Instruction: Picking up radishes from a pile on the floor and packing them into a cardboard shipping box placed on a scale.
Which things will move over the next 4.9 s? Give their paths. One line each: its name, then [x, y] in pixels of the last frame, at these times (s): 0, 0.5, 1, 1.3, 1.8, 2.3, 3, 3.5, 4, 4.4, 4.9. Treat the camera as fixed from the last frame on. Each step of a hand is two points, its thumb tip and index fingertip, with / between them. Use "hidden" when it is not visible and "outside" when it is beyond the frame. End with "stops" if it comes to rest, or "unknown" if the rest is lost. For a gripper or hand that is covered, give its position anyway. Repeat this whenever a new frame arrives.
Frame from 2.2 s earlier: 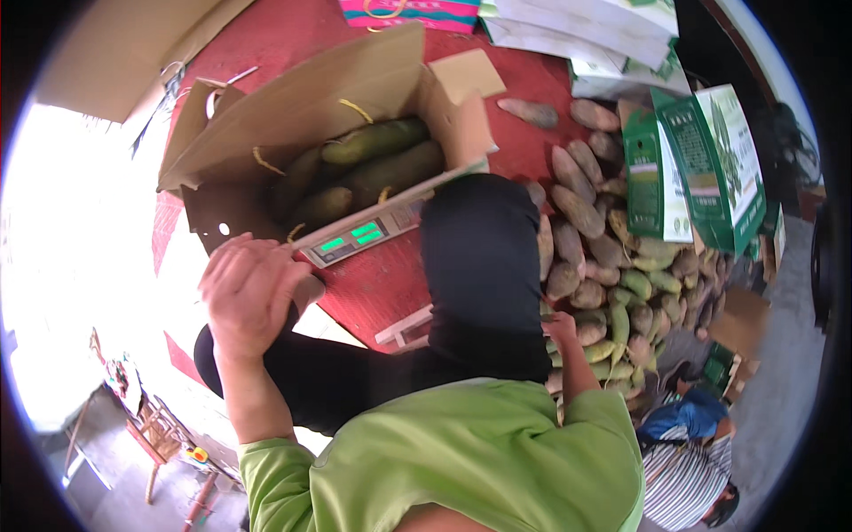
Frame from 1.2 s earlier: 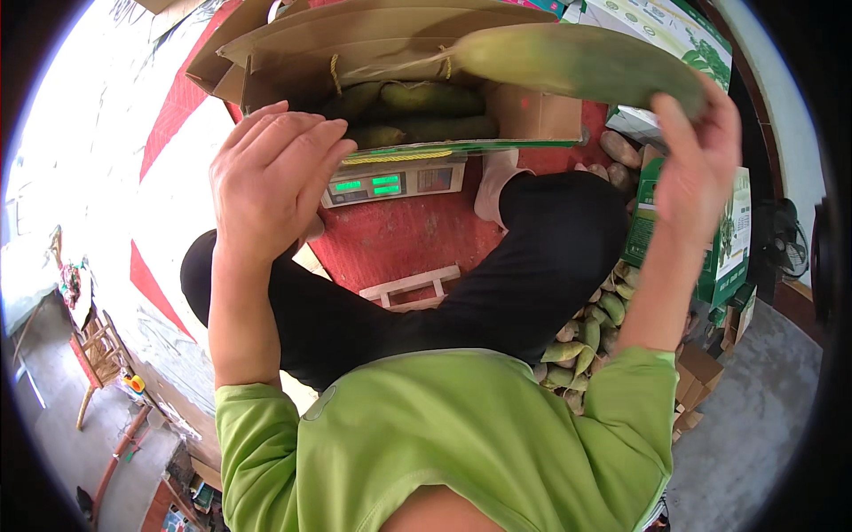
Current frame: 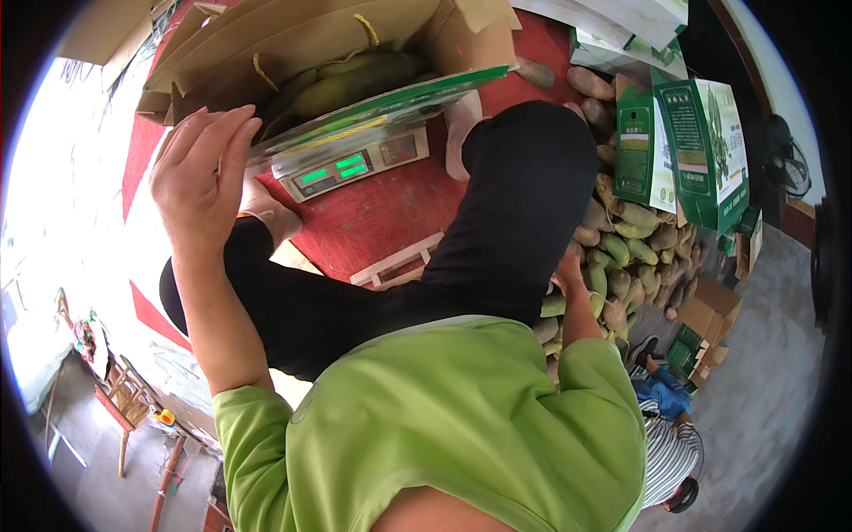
green and white cardboard radish box: [339, 80] [339, 80] [339, 80] [339, 80] [339, 80] [329, 62] [315, 74] [315, 74] [315, 74] [315, 74] [320, 64]
dark green radish: hidden hidden hidden hidden hidden [610, 153] [280, 74] [263, 131] [263, 131] [263, 131] hidden
left hand: [252, 124]/[247, 112] [213, 126]/[221, 115] [213, 114]/[220, 102] [235, 105]/[228, 97] [270, 137]/[263, 126] [251, 152]/[233, 138] [187, 116]/[181, 108] [175, 119]/[172, 112] [178, 114]/[177, 107] [143, 119]/[144, 112] [264, 134]/[253, 109]
right hand: [549, 254]/[547, 259] [548, 255]/[547, 256] [532, 284]/[533, 294] [513, 281]/[513, 296] [522, 283]/[522, 294] [597, 176]/[615, 150] [296, 80]/[281, 40] [570, 22]/[568, 8] [567, 160]/[565, 153] [576, 85]/[575, 78] outside

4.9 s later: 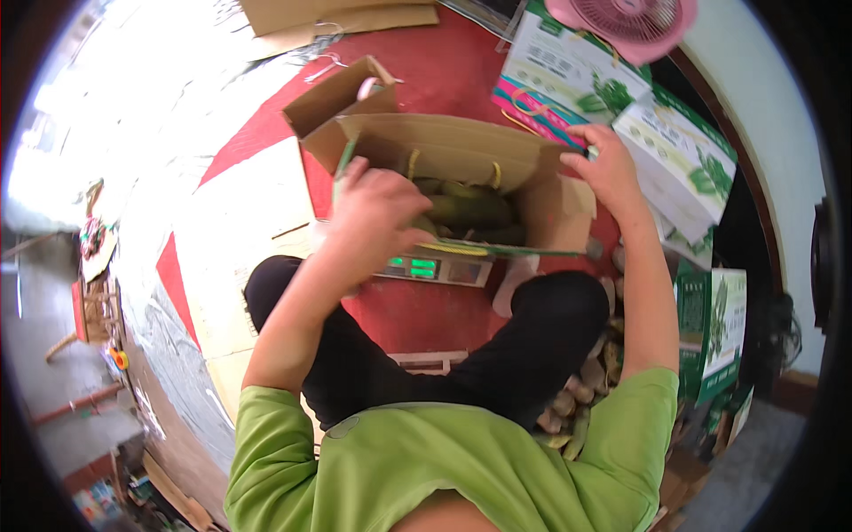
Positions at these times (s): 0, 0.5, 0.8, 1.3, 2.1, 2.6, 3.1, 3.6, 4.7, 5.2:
green and white cardboard radish box: [466, 193] [448, 188] [382, 178] [165, 275] [226, 434] [264, 468] stops
green and white cardboard radish box: [712, 332] [712, 332] [712, 332] [712, 332] [712, 332] [712, 332] [712, 332] [712, 328] [685, 333] [721, 354]
left hand: [417, 224]/[418, 201] [421, 234]/[422, 233] [337, 211]/[342, 208] [181, 305]/[185, 307] [235, 460]/[237, 459] [192, 395]/[191, 380] [323, 227]/[341, 219] [410, 229]/[422, 229] [416, 232]/[427, 234] [427, 235]/[441, 237]
right hand: [572, 156]/[576, 135] [548, 142]/[549, 133] [475, 78]/[473, 72] [231, 136]/[233, 127] [250, 412]/[252, 399] [240, 284]/[243, 279] [639, 228]/[634, 225] [689, 398]/[681, 395] [698, 385]/[696, 386] [775, 355]/[774, 347]

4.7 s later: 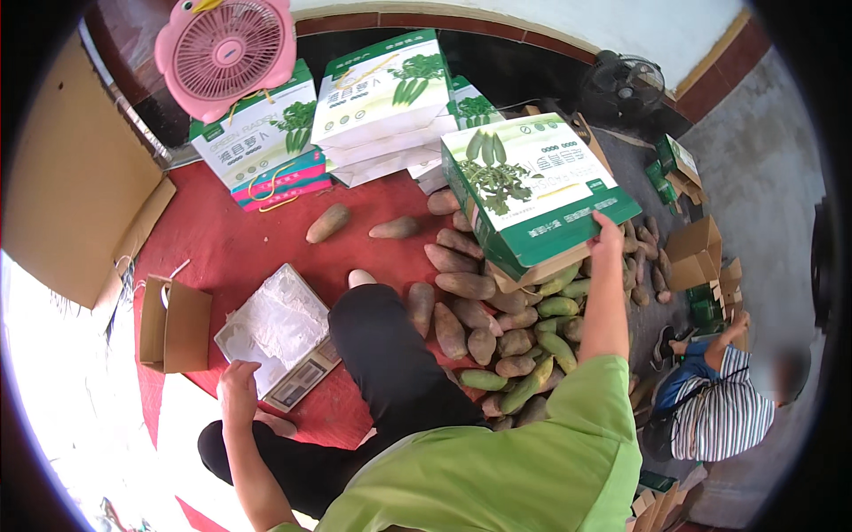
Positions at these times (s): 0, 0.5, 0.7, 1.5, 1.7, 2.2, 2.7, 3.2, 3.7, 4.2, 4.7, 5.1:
green and white cardboard radish box: [535, 193] [562, 178] [503, 167] [216, 313] [216, 316] [219, 322] [239, 320] [239, 320] [235, 316] [235, 319] [223, 335] [227, 322]
brown muddy radish: hidden hidden hidden hidden hidden hidden [508, 363] [508, 363] [510, 366] [490, 332] [227, 296] hidden
left hand: [248, 374]/[256, 368] [252, 371]/[261, 363] [250, 371]/[258, 363] [179, 375]/[171, 364] [186, 373]/[176, 361] [203, 376]/[204, 368] [206, 385]/[199, 368] [204, 373]/[194, 352] [218, 368]/[215, 357] [229, 373]/[230, 371] stops
right hand: [595, 208]/[597, 209] [607, 110]/[600, 107] [553, 96]/[544, 93] [226, 330]/[226, 322] [238, 321]/[234, 316] [278, 308]/[274, 305] [348, 271]/[342, 257] [515, 355]/[516, 349] [526, 370]/[524, 355] [507, 347]/[512, 331] [272, 302]/[256, 263] [256, 326]/[243, 310]

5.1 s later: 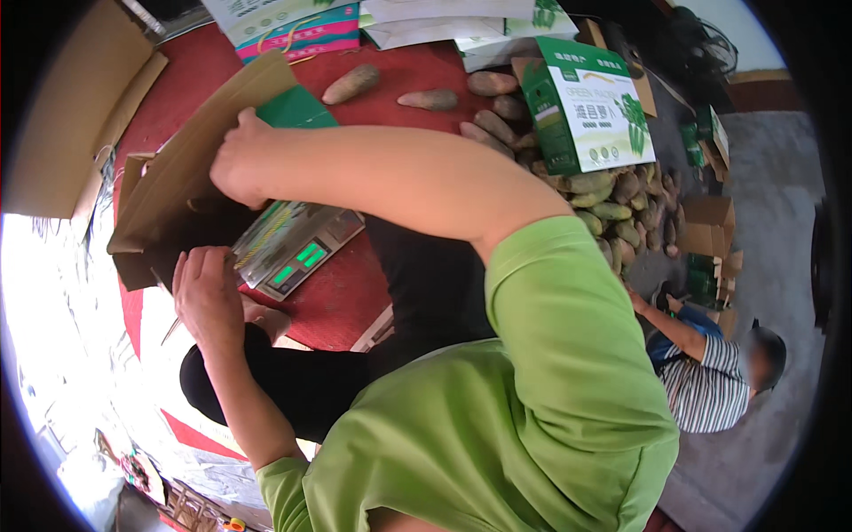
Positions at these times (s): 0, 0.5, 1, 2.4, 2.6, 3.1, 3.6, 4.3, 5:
green and white cardboard radish box: [220, 193] [246, 188] [239, 183] [228, 168] [235, 162] [230, 194] [242, 183] [243, 176] [229, 196]
light green radish: [540, 283] [540, 283] [529, 275] [157, 203] [192, 230] hidden hidden hidden hidden
curved green radish: [589, 264] [589, 264] [589, 264] [589, 264] [589, 264] [589, 264] [589, 264] [592, 279] [471, 85]
left hand: [223, 263]/[222, 252] [218, 259]/[213, 251] [216, 257]/[207, 251] [225, 268]/[225, 256] [230, 262]/[228, 250] [224, 263]/[226, 253] [212, 264]/[212, 253] [220, 272]/[224, 258] [250, 278]/[244, 260]
right hand: [259, 196]/[242, 177] [545, 210]/[547, 208] [535, 270]/[538, 277] [191, 235]/[171, 189] [222, 228]/[210, 207] [294, 132]/[288, 98] [561, 247]/[552, 253] [583, 265]/[569, 267] [515, 126]/[524, 91]

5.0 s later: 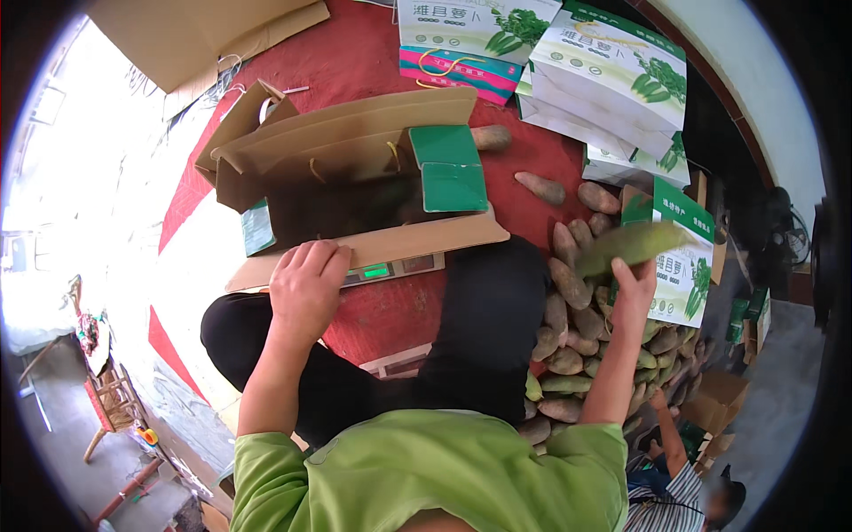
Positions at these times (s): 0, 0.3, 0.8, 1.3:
curved green radish: [630, 247] [407, 106] [354, 205] hidden
left hand: [338, 270]/[343, 251] [342, 271]/[345, 255] [339, 271]/[345, 255] [326, 256]/[333, 242]
right hand: [614, 261]/[633, 233] [448, 183]/[457, 103] [386, 197]/[376, 183] [526, 202]/[529, 184]

